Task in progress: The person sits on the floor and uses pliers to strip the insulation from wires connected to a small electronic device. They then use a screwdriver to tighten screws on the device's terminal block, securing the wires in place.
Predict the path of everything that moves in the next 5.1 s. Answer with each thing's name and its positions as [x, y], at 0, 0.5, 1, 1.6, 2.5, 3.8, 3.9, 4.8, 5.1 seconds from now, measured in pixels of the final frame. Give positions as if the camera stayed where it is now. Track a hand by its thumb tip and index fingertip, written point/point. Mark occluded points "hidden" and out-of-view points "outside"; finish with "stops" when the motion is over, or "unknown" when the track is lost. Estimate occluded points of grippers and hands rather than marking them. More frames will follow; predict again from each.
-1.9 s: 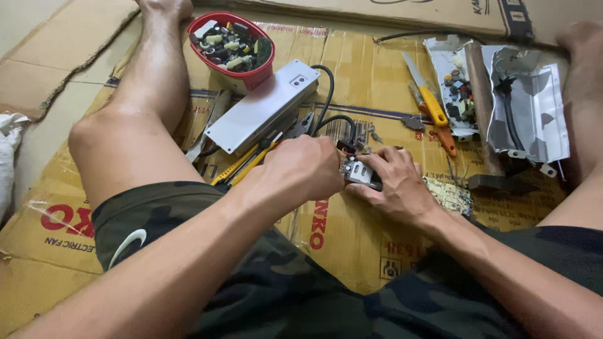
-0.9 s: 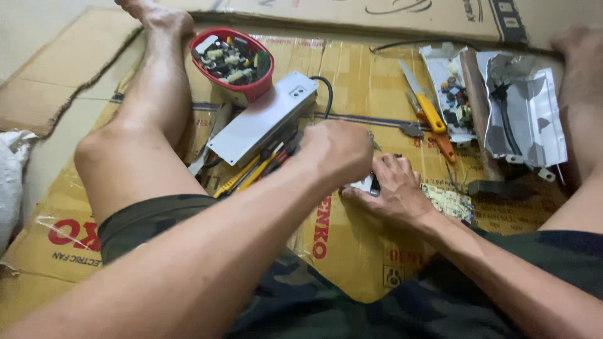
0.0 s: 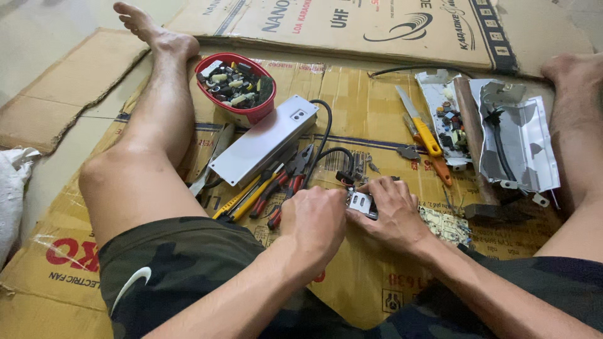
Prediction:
left hand: [327, 200]/[332, 213] [333, 207]/[332, 214] [332, 201]/[332, 213] [333, 191]/[334, 196] [335, 180]/[330, 188] [341, 189]/[331, 188] [341, 188]/[331, 187] [339, 183]/[336, 184] [336, 192]/[335, 197]

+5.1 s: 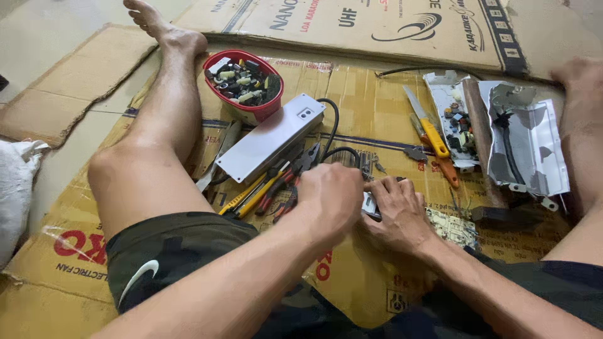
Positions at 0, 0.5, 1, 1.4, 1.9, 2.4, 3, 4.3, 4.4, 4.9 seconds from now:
left hand: [343, 190]/[342, 195] [338, 209]/[338, 217] [339, 204]/[344, 204] [336, 203]/[342, 205] [341, 200]/[337, 200] [366, 186]/[354, 193] [352, 207]/[342, 207] [345, 195]/[337, 202] [354, 198]/[345, 198] [346, 216]/[347, 220]
right hand: [360, 217]/[363, 191] [360, 215]/[367, 189] [351, 194]/[366, 192] [357, 186]/[364, 189] [361, 179]/[372, 177] [352, 205]/[374, 199] [359, 205]/[370, 195] [352, 206]/[368, 196] [353, 204]/[368, 195] [360, 215]/[372, 195]

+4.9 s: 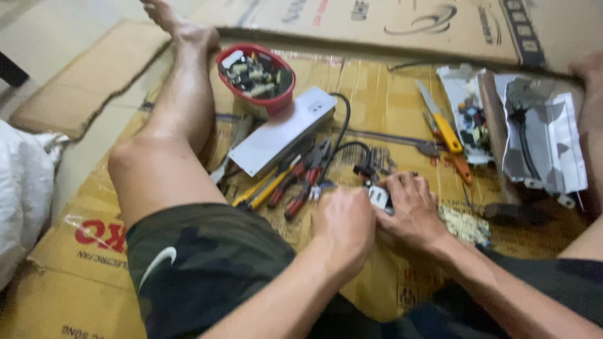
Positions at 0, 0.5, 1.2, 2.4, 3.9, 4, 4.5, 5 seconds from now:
circuit board with slotted metal bracket and black cable: [380, 198] [382, 198] hidden [367, 197] [381, 203] [381, 203] [384, 204] [377, 200]
left hand: [358, 211]/[358, 214] [355, 207]/[362, 211] [374, 192]/[374, 204] [359, 211]/[359, 208] [349, 204]/[358, 201] [349, 209]/[360, 204] [344, 206]/[355, 204] [341, 204]/[350, 202]
right hand: [370, 210]/[382, 191] [371, 212]/[382, 189] [375, 202]/[381, 187] [357, 181]/[366, 180] [360, 192]/[362, 179] [358, 192]/[363, 179] [359, 191]/[369, 183] [366, 215]/[379, 187]

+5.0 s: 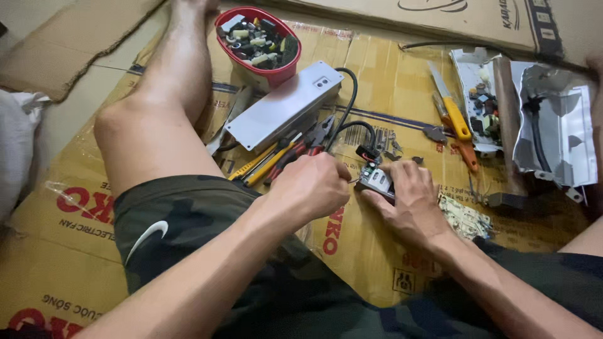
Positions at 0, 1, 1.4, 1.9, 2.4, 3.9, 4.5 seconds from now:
left hand: [344, 185]/[353, 184] [369, 155]/[360, 166] [352, 196]/[360, 199] [354, 175]/[358, 174] [342, 180]/[348, 180] [356, 174]/[360, 177] [346, 194]/[348, 193]
right hand: [367, 199]/[382, 170] [365, 198]/[387, 183] [365, 197]/[381, 173] stops

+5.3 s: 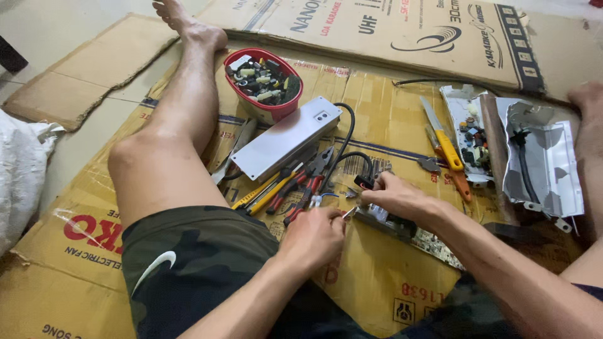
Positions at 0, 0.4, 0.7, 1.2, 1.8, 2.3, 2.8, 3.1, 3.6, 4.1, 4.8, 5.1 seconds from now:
wooden-handled flat screwdriver: [345, 217] [364, 202] hidden hidden hidden hidden hidden hidden hidden hidden hidden hidden
circuit board with slotted metal bracket and black cable: [380, 216] [381, 217] [381, 210] [379, 212] [380, 212] [382, 212] [379, 211] [378, 211] [380, 213] [378, 211] [375, 206] [375, 204]
left hand: [340, 219]/[346, 222] [359, 210]/[362, 212] [367, 219]/[359, 219] [359, 207]/[343, 198] [365, 220]/[351, 206] [365, 208]/[363, 214] [348, 207]/[357, 205] [347, 210]/[357, 206] [364, 210]/[357, 208] [369, 205]/[351, 204] [396, 215]/[390, 219] [401, 225]/[383, 225]
right hand: [356, 200]/[375, 198] [371, 208]/[376, 202] [372, 223]/[384, 204] [367, 223]/[380, 204] [368, 223]/[384, 202] [368, 230]/[384, 205] [366, 222]/[382, 206] [364, 223]/[383, 205] [367, 230]/[381, 204] [367, 223]/[382, 204] [378, 215]/[381, 197] [376, 220]/[383, 203]

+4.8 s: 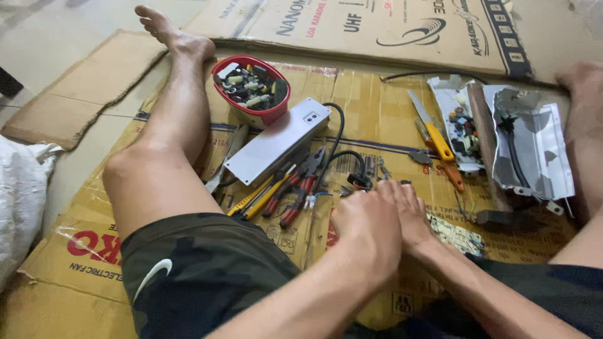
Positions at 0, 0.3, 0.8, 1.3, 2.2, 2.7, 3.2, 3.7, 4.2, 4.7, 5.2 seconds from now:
wooden-handled flat screwdriver: hidden hidden hidden hidden [346, 218] [348, 214] [350, 216] [350, 212] [350, 208] [332, 240] [332, 240]
circuit board with slotted metal bracket and black cable: [371, 204] [371, 202] [377, 211] [370, 201] [374, 213] [375, 212] [375, 215] [375, 213] [376, 214] [390, 202] [408, 203]
red and black pliers: [302, 183] [302, 183] [302, 183] [302, 183] [302, 183] [302, 183] [302, 183] [302, 183] [302, 183] [317, 182] [318, 191]
left hand: [388, 211]/[384, 216] [395, 221]/[378, 222] [356, 201]/[353, 203] [381, 227]/[374, 231] [340, 217]/[331, 231] [338, 215]/[327, 220] [334, 214]/[326, 220] [345, 217]/[344, 230] [355, 212]/[342, 231] [311, 197]/[297, 182] [302, 201]/[291, 189]
right hand: [374, 213]/[376, 195] [373, 219]/[379, 201] [366, 230]/[377, 204] [371, 217]/[379, 205] [360, 225]/[376, 207] [360, 224]/[376, 207] [361, 225]/[376, 209] [363, 227]/[377, 208] [365, 229]/[381, 210] [382, 217]/[399, 199] [388, 216]/[424, 190]

